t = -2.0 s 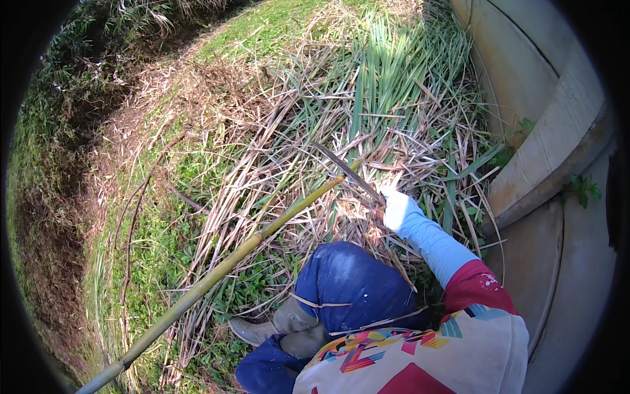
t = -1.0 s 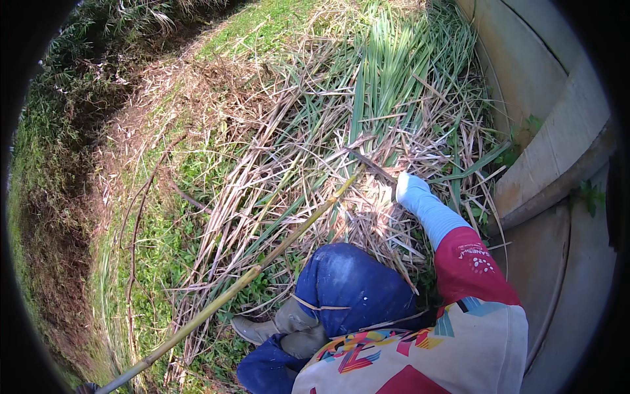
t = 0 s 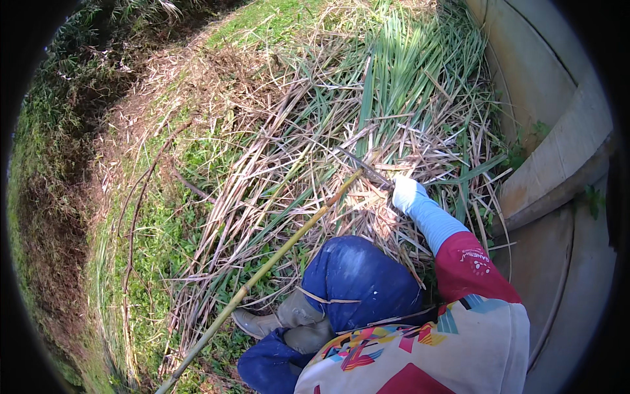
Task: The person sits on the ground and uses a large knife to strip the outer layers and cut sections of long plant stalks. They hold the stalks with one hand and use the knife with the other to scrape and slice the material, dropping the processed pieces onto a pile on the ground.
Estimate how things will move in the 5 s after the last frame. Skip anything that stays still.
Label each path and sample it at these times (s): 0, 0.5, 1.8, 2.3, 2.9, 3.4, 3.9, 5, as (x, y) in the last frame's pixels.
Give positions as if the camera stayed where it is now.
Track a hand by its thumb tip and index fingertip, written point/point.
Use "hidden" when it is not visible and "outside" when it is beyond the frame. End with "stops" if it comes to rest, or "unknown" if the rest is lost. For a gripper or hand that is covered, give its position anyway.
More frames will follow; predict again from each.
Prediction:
large knife with wooden handle: (370, 171) (383, 172) (389, 170) (394, 187) hidden hidden hidden hidden
peeled yellow-green stalk: (222, 318) (220, 324) (242, 337) (248, 356) outside outside outside outside
right hand: (395, 192)/(397, 188) (399, 190)/(401, 189) (403, 191)/(407, 189) (399, 213)/(413, 186) (339, 208)/(336, 205) (287, 387)/(263, 389) (311, 313)/(295, 304) (323, 318)/(315, 314)

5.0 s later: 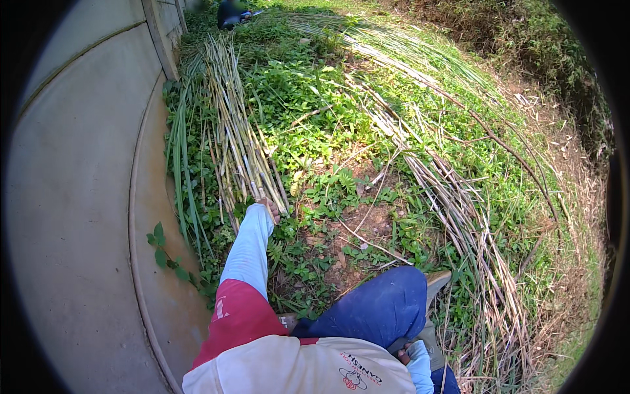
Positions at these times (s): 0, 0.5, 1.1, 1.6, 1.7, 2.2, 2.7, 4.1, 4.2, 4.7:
stalk with dry brown sheaths: hidden hidden hidden hidden hidden (476, 233) (473, 223) (431, 154) (411, 190) (418, 256)
left hand: (263, 195)/(267, 203) (249, 159)/(243, 165) (429, 276)/(431, 260) (447, 329)/(447, 318) (446, 329)/(447, 317) (447, 326)/(446, 318) (449, 325)/(448, 317) (457, 304)/(463, 294) (443, 308)/(449, 296) (394, 276)/(398, 256)
right hand: (400, 353)/(406, 347) (394, 352)/(402, 347) (395, 353)/(405, 351) (499, 393)/(504, 391) (511, 362)/(518, 358) (500, 272)/(499, 275) (506, 275)/(504, 279) (521, 292)/(519, 288) (506, 301)/(504, 297) (478, 317)/(479, 315)

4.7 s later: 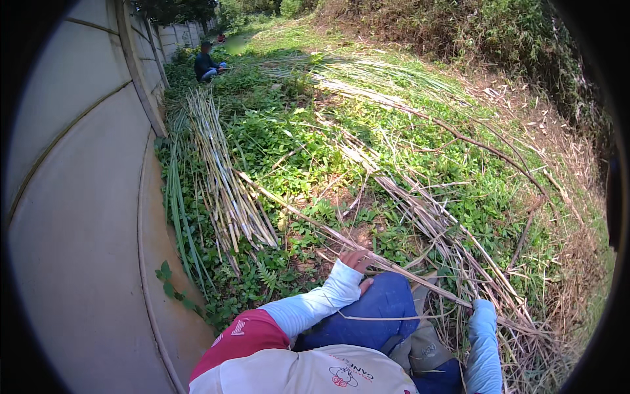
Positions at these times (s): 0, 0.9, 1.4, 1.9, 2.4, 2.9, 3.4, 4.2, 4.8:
stalk with dry brown sheaths: (384, 263) (426, 274) (386, 252) (418, 302) (438, 291) (466, 266) (581, 151) (486, 345) (476, 350)
left hand: (362, 284)/(361, 265) (352, 240)/(354, 236) (314, 217)/(320, 210) (284, 263)/(282, 256) (321, 239)/(311, 229) unknown
right hand: (465, 300)/(466, 298) outside outside (475, 314)/(473, 311) (500, 308)/(490, 306) (538, 288)/(532, 286) unknown

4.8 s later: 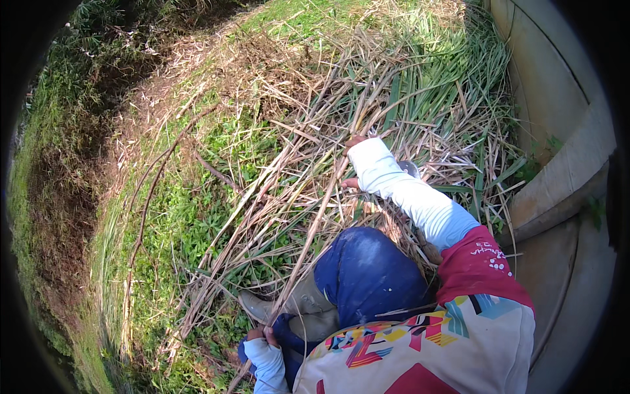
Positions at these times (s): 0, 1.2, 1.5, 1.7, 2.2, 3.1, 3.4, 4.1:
stalk with dry brown sheaths: (313, 229) (300, 219) (287, 215) (287, 216) (327, 243) (319, 248) (321, 255) (298, 222)
left hand: (267, 330)/(266, 332) (268, 305)/(266, 306) (256, 288)/(259, 291) (243, 317)/(244, 319) (258, 361)/(255, 363) (251, 353)/(247, 360) (253, 342)/(251, 349) (253, 309)/(251, 319)
right hand: (346, 185)/(349, 153) (335, 159)/(351, 157) (338, 226)/(342, 220) (409, 172)/(410, 168) (374, 126)/(366, 122) (376, 179)/(386, 161) (380, 193)/(390, 176) (361, 154)/(367, 155)

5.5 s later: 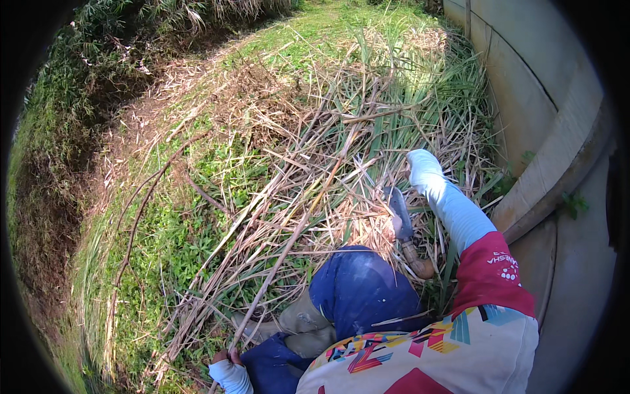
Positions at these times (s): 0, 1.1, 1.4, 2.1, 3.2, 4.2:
stalk with dry brown sheaths: (290, 244) (293, 252) (284, 252) (284, 250) (296, 256) (305, 245)
left hand: (234, 350)/(231, 352) (227, 381)/(223, 383) (234, 377)/(228, 379) (243, 365)/(238, 366) (251, 361)/(251, 361) (276, 334)/(278, 332)
right hand: (415, 172)/(412, 162) (348, 177)/(360, 160) (338, 168)/(352, 155) (335, 160)/(346, 149) (334, 160)/(348, 154) (345, 180)/(346, 177)

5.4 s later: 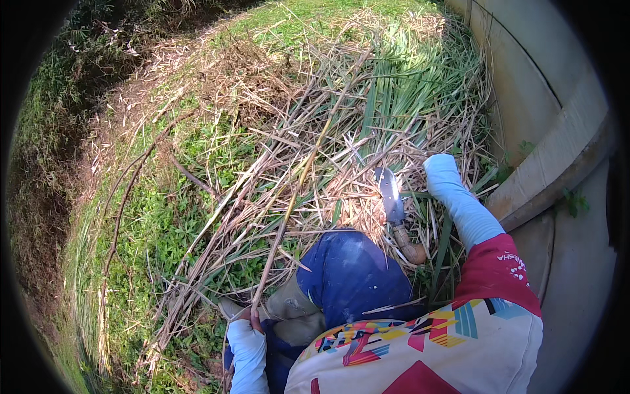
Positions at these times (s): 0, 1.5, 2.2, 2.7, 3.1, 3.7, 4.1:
large knife with wooden handle: (393, 205) (469, 48) (410, 74) (380, 190) (380, 190) hidden hidden
stalk with dry brown sheaths: (282, 229) (306, 251) (277, 253) (248, 282) (240, 309) (172, 43) (301, 71)
left hand: (252, 312)/(254, 309) (272, 309)/(266, 315) (244, 299)/(237, 308) (225, 322)/(217, 335) (243, 335)/(238, 326) (191, 291)/(141, 270) (280, 314)/(258, 298)
right hand: (432, 171)/(429, 167) (408, 73)/(414, 72) (412, 133)/(423, 120) (376, 196)/(382, 162) (302, 253)/(294, 241) (303, 121)/(308, 123) (267, 45)/(259, 55)

